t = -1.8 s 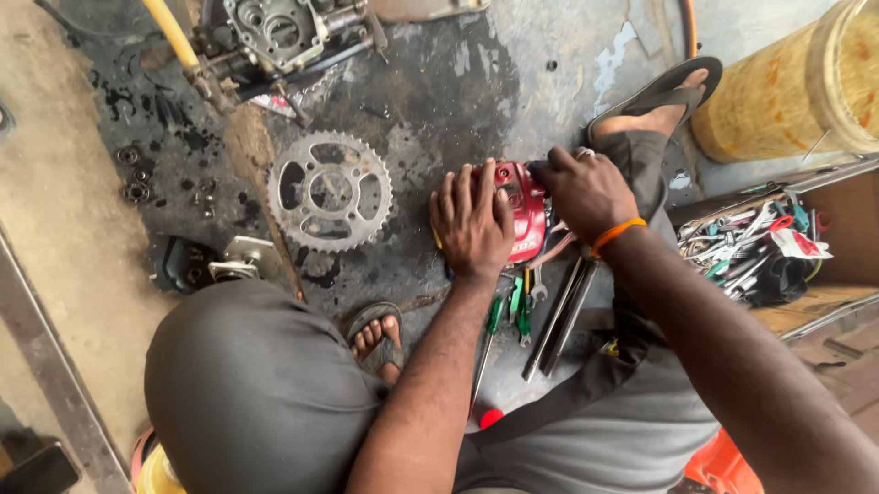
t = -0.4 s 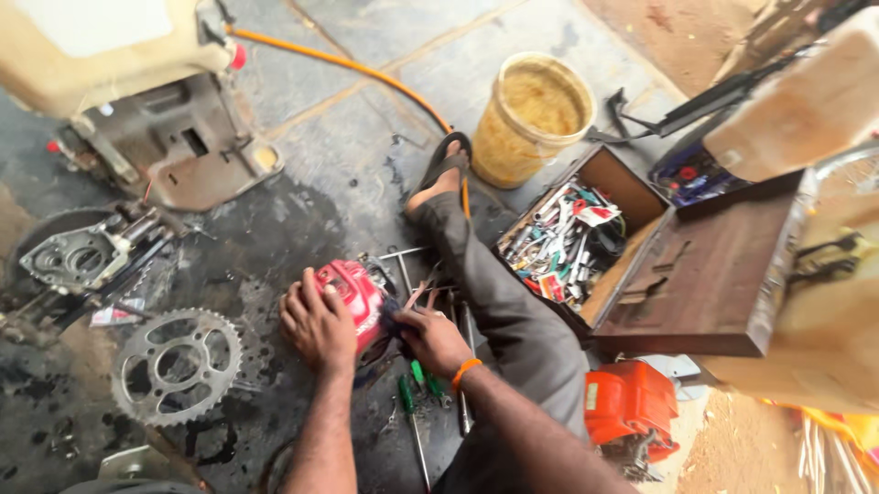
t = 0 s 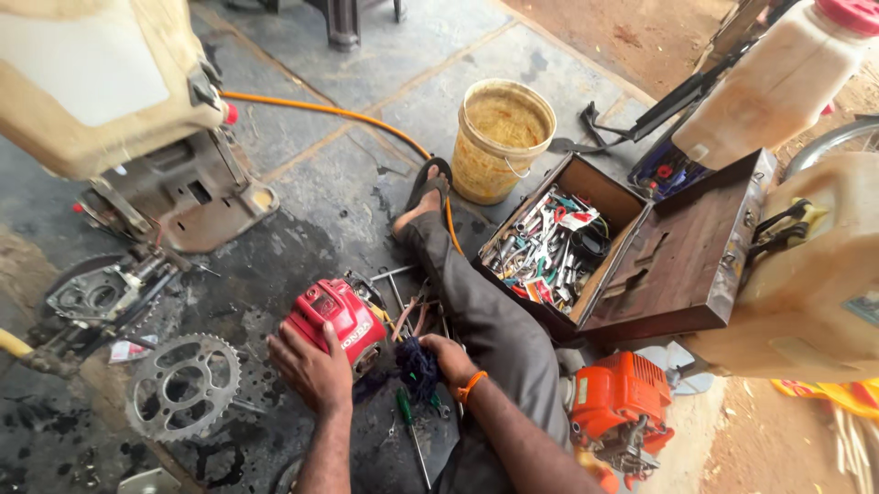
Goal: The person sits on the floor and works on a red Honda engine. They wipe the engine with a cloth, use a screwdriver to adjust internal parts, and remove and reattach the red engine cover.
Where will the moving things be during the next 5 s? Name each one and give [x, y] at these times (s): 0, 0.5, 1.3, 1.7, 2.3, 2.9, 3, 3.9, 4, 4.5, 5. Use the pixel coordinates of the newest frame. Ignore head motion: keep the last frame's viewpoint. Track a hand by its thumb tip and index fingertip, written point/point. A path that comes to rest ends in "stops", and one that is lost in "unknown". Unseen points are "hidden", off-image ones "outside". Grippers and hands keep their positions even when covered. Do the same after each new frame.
dark blue cloth: [416, 365] [418, 368] [420, 353] [362, 298] [308, 290] [302, 292] [307, 295] [304, 284] [309, 292] [415, 386] [403, 374]
left hand: [329, 325]/[279, 323] [236, 301]/[200, 268] [233, 317]/[241, 301] [300, 277]/[279, 276] [282, 298]/[275, 301] [277, 298]/[276, 302] [275, 297]/[273, 300] [275, 299]/[275, 299] [277, 295]/[277, 298] [282, 298]/[271, 304] [304, 301]/[260, 297]
right hand: [418, 334]/[405, 341] [415, 332]/[405, 338] [423, 329]/[406, 340] [358, 294]/[360, 289] [318, 315]/[306, 278] [320, 313]/[299, 271] [332, 329]/[308, 280] [317, 317]/[298, 270] [321, 325]/[301, 276] [405, 357]/[405, 374] [401, 346]/[397, 349]

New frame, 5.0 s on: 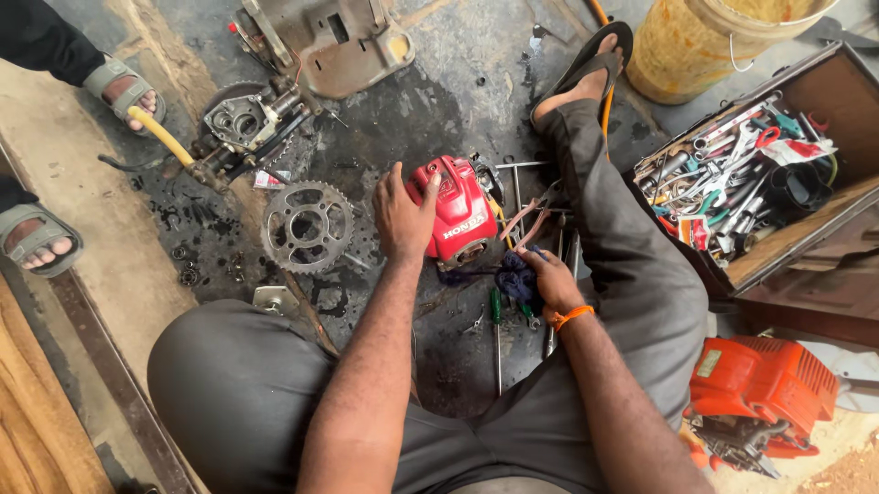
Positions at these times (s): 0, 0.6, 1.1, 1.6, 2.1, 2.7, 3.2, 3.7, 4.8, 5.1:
left hand: [436, 179]/[395, 163] [471, 221]/[424, 154] [467, 218]/[424, 156] [464, 216]/[424, 157] [467, 215]/[423, 158] [473, 212]/[420, 161] [480, 208]/[422, 159] [476, 209]/[422, 159] [462, 205]/[422, 156] [460, 190]/[415, 140]

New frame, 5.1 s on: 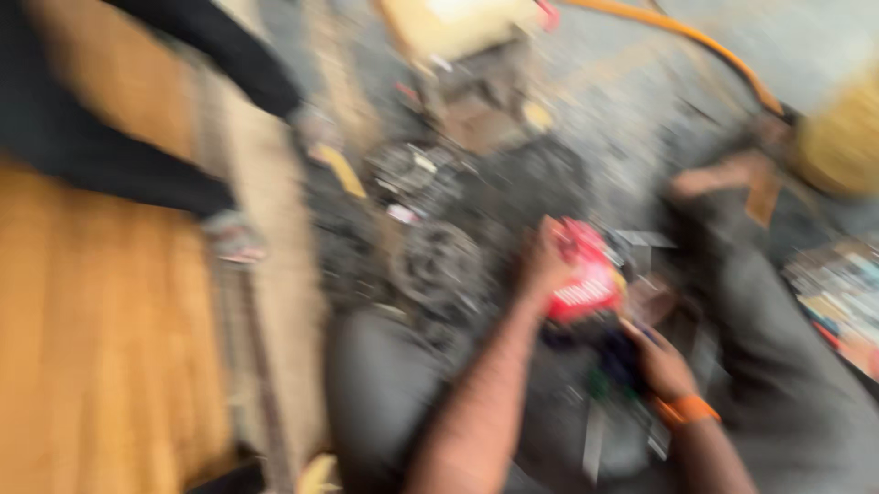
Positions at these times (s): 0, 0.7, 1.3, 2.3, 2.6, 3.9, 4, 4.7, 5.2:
dark blue cloth: [622, 354] [618, 352] [624, 361] [572, 286] [585, 272] [604, 357] [614, 371] [602, 292] [627, 285]
red Honda engine: [582, 272] [576, 272] [570, 281] [570, 270] [566, 271] [567, 281] [567, 281] [570, 276] [572, 272]
left hand: [581, 258]/[545, 204] [593, 266]/[550, 213] [574, 254]/[537, 236] [579, 252]/[545, 228] [579, 249]/[543, 227] [586, 315]/[596, 329] [616, 324]/[621, 338] [580, 252]/[553, 224] [577, 246]/[552, 220]
right hand: [634, 327]/[621, 324] [626, 323]/[618, 327] [639, 323]/[622, 329] [583, 293]/[584, 278] [592, 287]/[600, 269] [600, 357]/[602, 336] [605, 358]/[605, 343] [600, 289]/[606, 280] [614, 271]/[621, 277]

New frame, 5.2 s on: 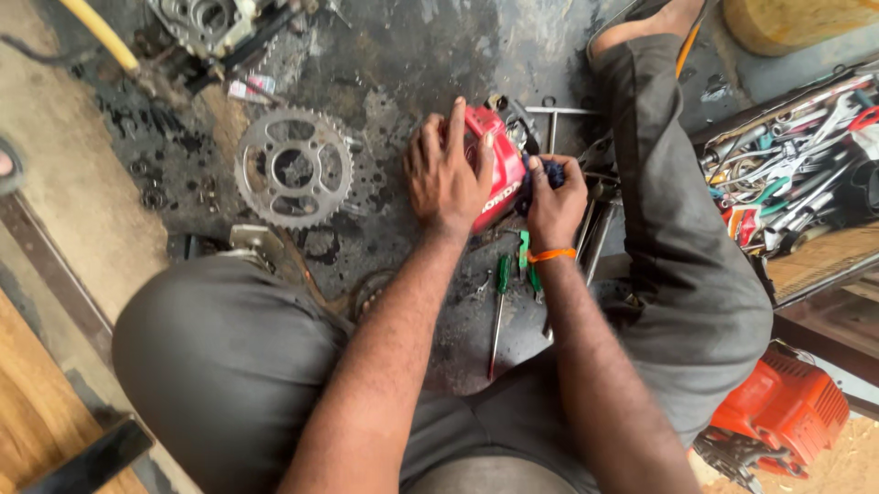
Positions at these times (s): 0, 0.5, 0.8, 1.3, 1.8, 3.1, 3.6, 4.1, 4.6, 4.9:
dark blue cloth: [543, 178] [535, 194] [529, 201] [509, 209] [518, 200] [528, 198] [540, 236] [517, 224] [497, 232] [498, 230]
right hand: [529, 163]/[536, 169] [516, 172]/[529, 186] [517, 179]/[529, 200] [519, 180]/[525, 198] [530, 172]/[533, 193] [514, 163]/[534, 180] [543, 199]/[545, 207] [514, 197]/[520, 201] [514, 195]/[516, 206] [514, 198]/[514, 215]

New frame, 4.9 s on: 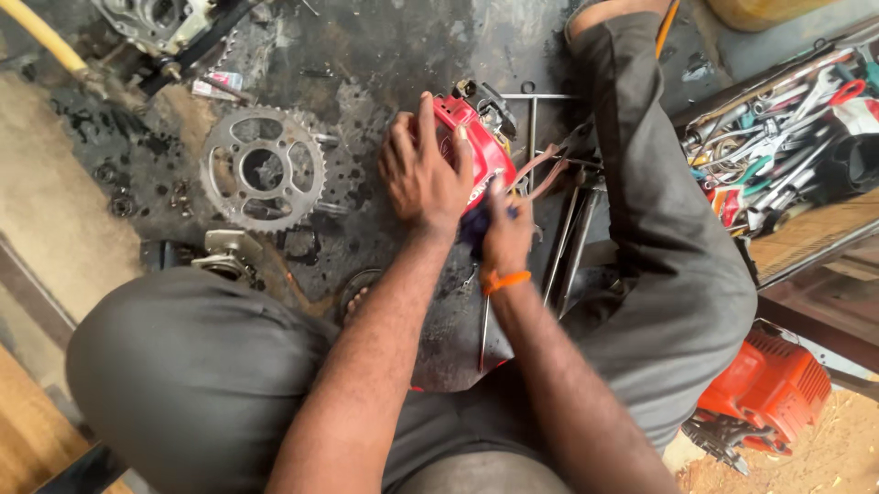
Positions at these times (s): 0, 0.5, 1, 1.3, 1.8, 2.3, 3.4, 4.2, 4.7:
dark blue cloth: [479, 224] [481, 223] [496, 200] [492, 200] [518, 184] [525, 179] [522, 179] [496, 178] [479, 183]
right hand: [494, 190]/[496, 207] [499, 179]/[502, 203] [516, 167]/[512, 185] [511, 176]/[514, 177] [505, 168]/[514, 164] [503, 167]/[513, 158] [501, 168]/[513, 158] [490, 180]/[518, 169] [476, 198]/[488, 188]

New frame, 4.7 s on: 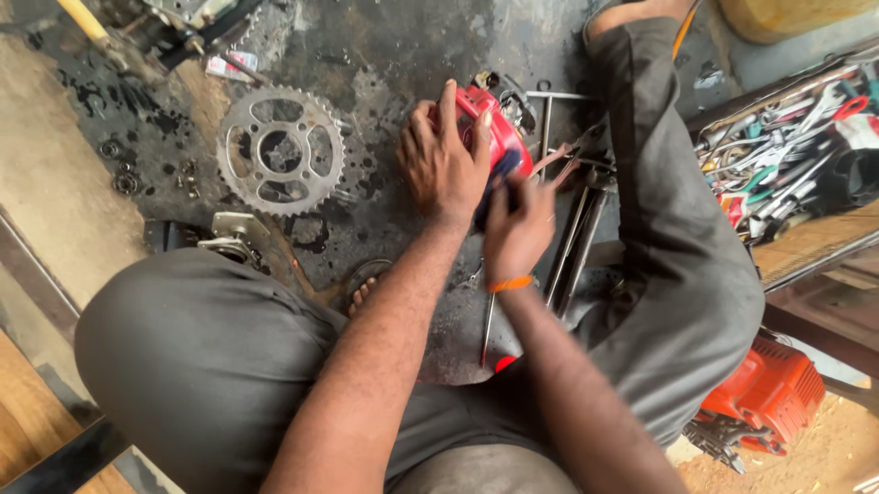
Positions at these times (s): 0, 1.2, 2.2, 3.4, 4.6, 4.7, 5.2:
dark blue cloth: [500, 176] [493, 204] [490, 198] [509, 189] [627, 221] [635, 225] [491, 275]
red Honda engine: [479, 144] [482, 141] [484, 146] [486, 143] [469, 168] stops
left hand: [484, 117]/[444, 82] [490, 121]/[449, 86] [489, 122]/[447, 88] [480, 120]/[447, 83] [290, 167]/[281, 171] [256, 219]/[291, 218] [257, 370]/[317, 315]
right hand: [496, 191]/[509, 181] [506, 184]/[512, 178] [488, 204]/[497, 196] [534, 173]/[542, 172] [656, 208]/[628, 203] [659, 206]/[620, 209] [481, 267]/[490, 260]

